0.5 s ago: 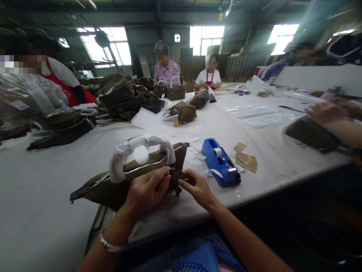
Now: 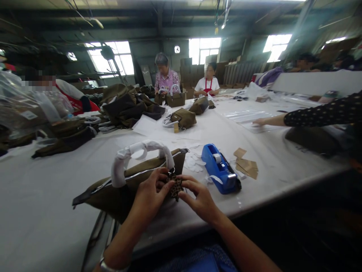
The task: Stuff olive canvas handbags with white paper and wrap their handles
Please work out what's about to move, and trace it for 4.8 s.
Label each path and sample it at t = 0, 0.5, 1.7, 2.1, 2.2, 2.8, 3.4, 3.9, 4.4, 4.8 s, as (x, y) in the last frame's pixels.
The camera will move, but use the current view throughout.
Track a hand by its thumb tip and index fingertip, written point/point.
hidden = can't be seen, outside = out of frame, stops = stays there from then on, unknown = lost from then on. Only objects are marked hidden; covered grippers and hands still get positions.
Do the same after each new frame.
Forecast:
olive canvas handbag with white-wrapped handles and charm: (131, 187) (135, 190) (140, 182) (140, 180) (141, 175) (144, 173) (146, 172) stops
left hand: (173, 180)/(170, 171) (163, 158)/(168, 157) (162, 162)/(163, 161) (158, 157)/(157, 156) (162, 160)/(156, 161) (166, 178)/(165, 171) (169, 182)/(166, 177) (169, 182)/(166, 178) (168, 182)/(166, 178) (172, 184)/(164, 176)
right hand: (179, 192)/(176, 187) (167, 163)/(165, 165) (169, 161)/(167, 161) (176, 165)/(178, 166) (182, 170)/(184, 166) (180, 188)/(177, 183) (179, 186)/(177, 181) (181, 193)/(178, 185) (183, 191)/(181, 187) (176, 195)/(175, 180)

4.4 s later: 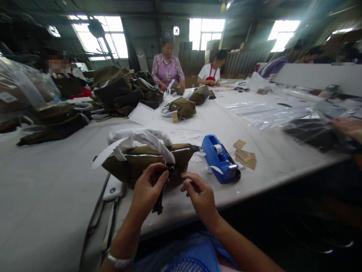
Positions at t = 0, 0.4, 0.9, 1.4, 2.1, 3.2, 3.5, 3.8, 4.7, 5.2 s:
left hand: (169, 172)/(166, 168) (172, 175)/(164, 167) (170, 172)/(163, 166) (169, 174)/(163, 166) (188, 190)/(192, 180) (166, 178)/(166, 173) (173, 178)/(170, 175) (171, 180)/(168, 176) (164, 168)/(167, 162) (168, 169)/(170, 171)
right hand: (184, 182)/(182, 177) (177, 185)/(176, 171) (202, 173)/(200, 173) (202, 173)/(202, 173) (198, 175)/(195, 178) (181, 180)/(179, 181) (178, 188)/(177, 191) (193, 172)/(189, 171) (182, 167)/(177, 166) (174, 172)/(171, 167)

